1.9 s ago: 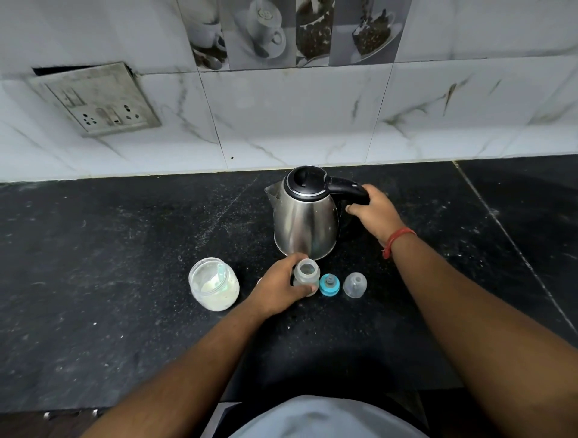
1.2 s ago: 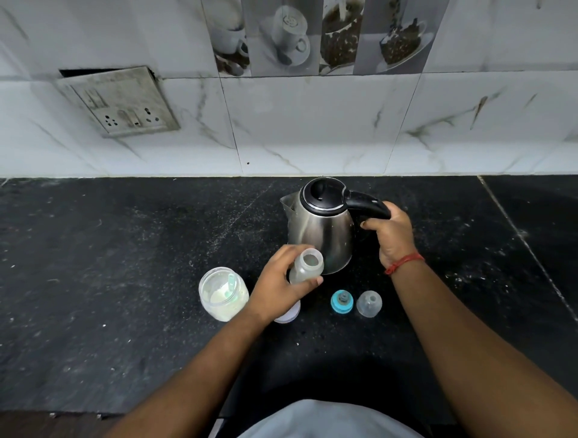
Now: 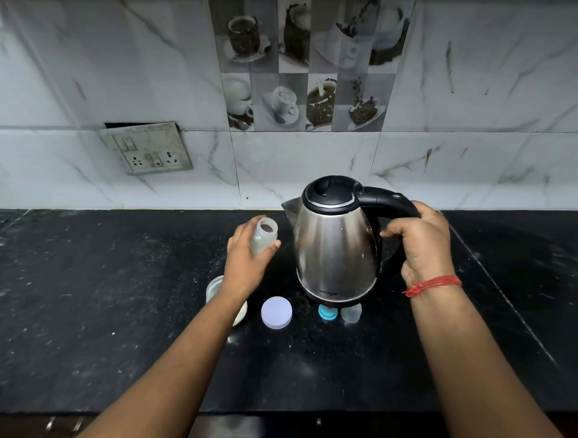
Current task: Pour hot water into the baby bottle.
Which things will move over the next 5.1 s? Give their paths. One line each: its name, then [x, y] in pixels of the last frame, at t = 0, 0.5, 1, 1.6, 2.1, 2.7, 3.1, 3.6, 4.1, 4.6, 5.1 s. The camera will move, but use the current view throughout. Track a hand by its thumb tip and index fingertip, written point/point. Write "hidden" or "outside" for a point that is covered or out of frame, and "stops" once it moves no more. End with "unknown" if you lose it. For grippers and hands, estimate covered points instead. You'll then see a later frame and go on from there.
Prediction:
steel electric kettle: [336, 244] [338, 279] [340, 285] [342, 281] [341, 274] [344, 267] [344, 259] [341, 254] stops
clear baby bottle: [264, 237] [258, 261] [263, 269] [267, 270] [271, 269] [274, 266] [278, 263] stops
left hand: [278, 242]/[266, 219] [270, 270]/[262, 242] [274, 278]/[268, 250] [277, 280]/[272, 252] [282, 279]/[278, 253] [286, 276]/[281, 251] [289, 274]/[286, 248] stops
right hand: [382, 236]/[387, 215] [374, 258]/[372, 234] [378, 249]/[376, 238] [380, 240]/[374, 227] [384, 235]/[375, 220] [386, 230]/[375, 215] [385, 225]/[374, 209] [383, 220]/[372, 205] stops

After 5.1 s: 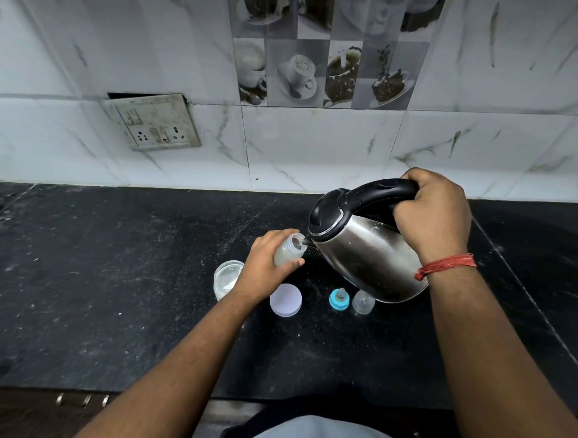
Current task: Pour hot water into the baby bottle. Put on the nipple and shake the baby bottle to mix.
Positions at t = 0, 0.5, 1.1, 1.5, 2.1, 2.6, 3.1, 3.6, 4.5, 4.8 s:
steel electric kettle: [367, 247] [367, 244] [350, 224] [331, 213] [323, 212] stops
clear baby bottle: [289, 249] [290, 247] [284, 244] [278, 234] [280, 228] [286, 237] [287, 252] [283, 255] [295, 238] [296, 235]
nipple with blue ring: [339, 299] [339, 299] [339, 299] [339, 299] [339, 299] [339, 299] [337, 297] [335, 292] [304, 216] [304, 213]
left hand: [303, 261]/[299, 233] [303, 257]/[299, 231] [295, 247]/[288, 225] [289, 237]/[283, 217] [292, 233]/[285, 212] [297, 241]/[290, 219] [299, 256]/[294, 233] [295, 260]/[289, 235] [309, 243]/[303, 217] [312, 237]/[306, 213]
right hand: [411, 208]/[397, 191] [413, 206]/[404, 193] [396, 220]/[394, 199] [366, 220]/[372, 201] [355, 225]/[358, 207] [372, 240]/[382, 225] [330, 304]/[333, 269] [330, 298]/[330, 267] [298, 228]/[302, 189] [300, 226]/[302, 190]

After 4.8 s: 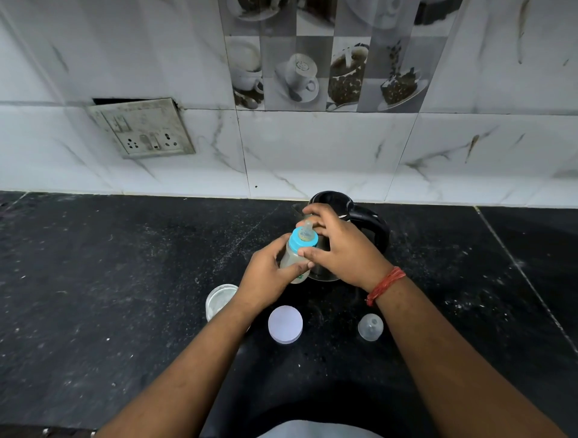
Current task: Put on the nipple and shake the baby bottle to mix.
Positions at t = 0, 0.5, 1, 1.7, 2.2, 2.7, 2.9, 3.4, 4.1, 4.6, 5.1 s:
clear baby bottle: [295, 261] [302, 260] [307, 259] [311, 254] [311, 254] [321, 265] [316, 253] [323, 273] [312, 247] [306, 249] [300, 271]
nipple with blue ring: [304, 238] [311, 232] [311, 230] [314, 223] [314, 223] [326, 228] [323, 219] [329, 232] [323, 210] [320, 215] [307, 244]
left hand: [312, 264]/[306, 236] [314, 260]/[311, 231] [319, 256]/[313, 229] [318, 250]/[314, 221] [323, 252]/[316, 221] [333, 261]/[331, 231] [326, 250]/[322, 219] [331, 265]/[337, 231] [326, 241]/[321, 215] [315, 244]/[314, 225] [320, 266]/[302, 243]
right hand: [300, 253]/[302, 211] [287, 247]/[312, 209] [306, 245]/[311, 202] [299, 236]/[312, 203] [306, 237]/[312, 198] [313, 243]/[301, 227] [307, 230]/[301, 211] [317, 251]/[297, 231] [299, 222]/[303, 210] [293, 214]/[308, 215] [320, 243]/[334, 229]

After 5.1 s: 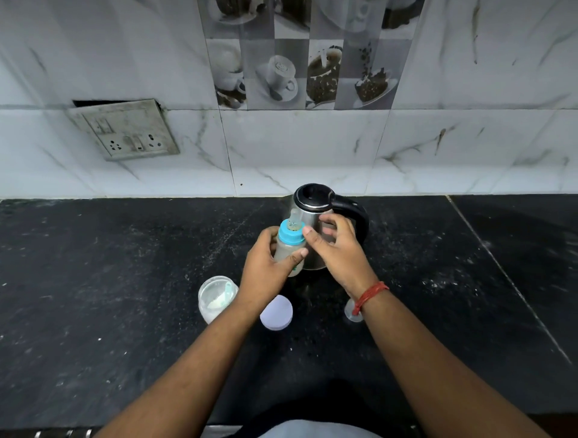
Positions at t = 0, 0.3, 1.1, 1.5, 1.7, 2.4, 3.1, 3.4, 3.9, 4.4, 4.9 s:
clear baby bottle: [288, 256] [291, 284] [288, 315] [283, 315] [288, 313] [292, 305] [306, 299] [321, 301] [342, 271] [346, 241] [365, 211]
nipple with blue ring: [293, 230] [295, 258] [292, 285] [292, 284] [298, 285] [301, 286] [312, 267] [325, 266] [353, 237] [368, 210] [403, 196]
clear dome bottle cap: [352, 311] [352, 311] [339, 292] [328, 262] [311, 271] [308, 280] [316, 251] [326, 251] [358, 225] [378, 199] [419, 190]
left hand: [306, 250]/[288, 231] [306, 278]/[290, 258] [302, 308]/[289, 285] [303, 308]/[288, 282] [311, 308]/[296, 280] [317, 306]/[307, 283] [317, 287]/[311, 265] [328, 283]/[326, 269] [308, 261]/[284, 217] [299, 229]/[278, 190] [293, 225]/[273, 187]
right hand: [305, 229]/[317, 216] [334, 277]/[346, 262] [333, 295]/[340, 279] [323, 263]/[323, 240] [308, 275]/[297, 245] [305, 289]/[307, 256] [324, 301]/[324, 235] [314, 291]/[331, 224] [333, 264]/[357, 203] [347, 225]/[380, 184] [371, 198]/[420, 175]

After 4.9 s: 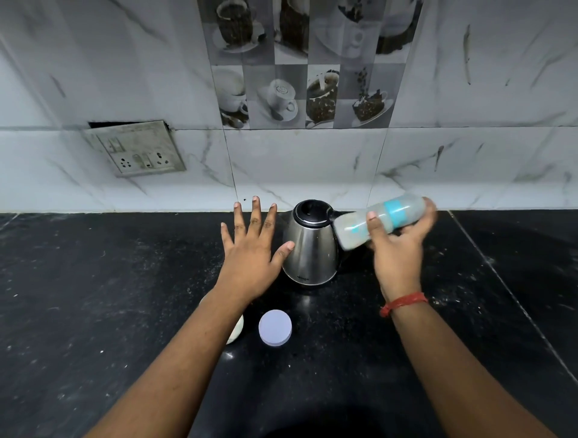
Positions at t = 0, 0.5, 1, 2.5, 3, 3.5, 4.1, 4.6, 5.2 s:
clear baby bottle: [359, 228] [358, 219] [335, 237] [343, 224] [338, 233] [361, 210] [365, 207] [353, 209] [369, 198]
nipple with blue ring: [396, 213] [393, 205] [357, 214] [367, 199] [355, 203] [394, 197] [400, 194] [386, 192] [404, 182]
clear dome bottle cap: [410, 208] [407, 201] [366, 204] [377, 190] [362, 192] [409, 192] [415, 190] [401, 185] [421, 176]
left hand: [289, 241]/[271, 203] [290, 232]/[273, 194] [287, 226]/[269, 189] [290, 215]/[269, 180] [289, 217]/[270, 181] [289, 217]/[268, 181] [286, 215]/[266, 178] [285, 216]/[265, 179] [291, 215]/[271, 179]
right hand: [364, 215]/[412, 193] [365, 207]/[411, 192] [339, 223]/[374, 189] [352, 204]/[381, 178] [346, 209]/[374, 176] [368, 198]/[412, 179] [373, 196]/[419, 177] [365, 197]/[407, 173] [379, 187]/[425, 167]

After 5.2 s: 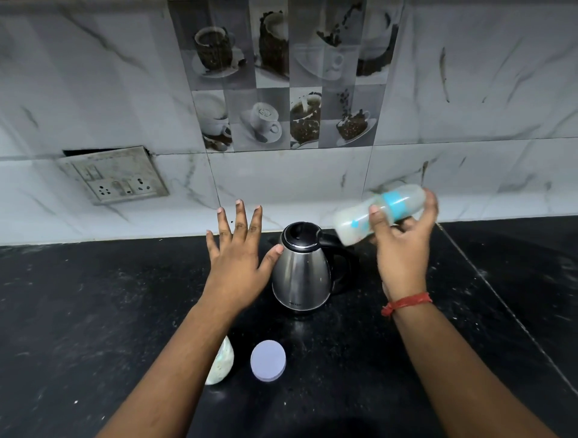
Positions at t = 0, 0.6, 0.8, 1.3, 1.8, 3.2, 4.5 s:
clear baby bottle: [359, 222] [361, 220] [342, 237] [321, 257] [343, 225] [364, 217] [333, 261]
nipple with blue ring: [394, 205] [396, 206] [366, 210] [337, 225] [376, 208] [399, 204] [345, 230]
clear dome bottle cap: [410, 199] [410, 199] [377, 199] [343, 213] [389, 200] [415, 198] [351, 218]
right hand: [368, 211]/[413, 189] [369, 211]/[411, 190] [347, 218]/[380, 188] [326, 233]/[357, 194] [350, 213]/[392, 187] [372, 207]/[412, 187] [335, 239]/[357, 202]

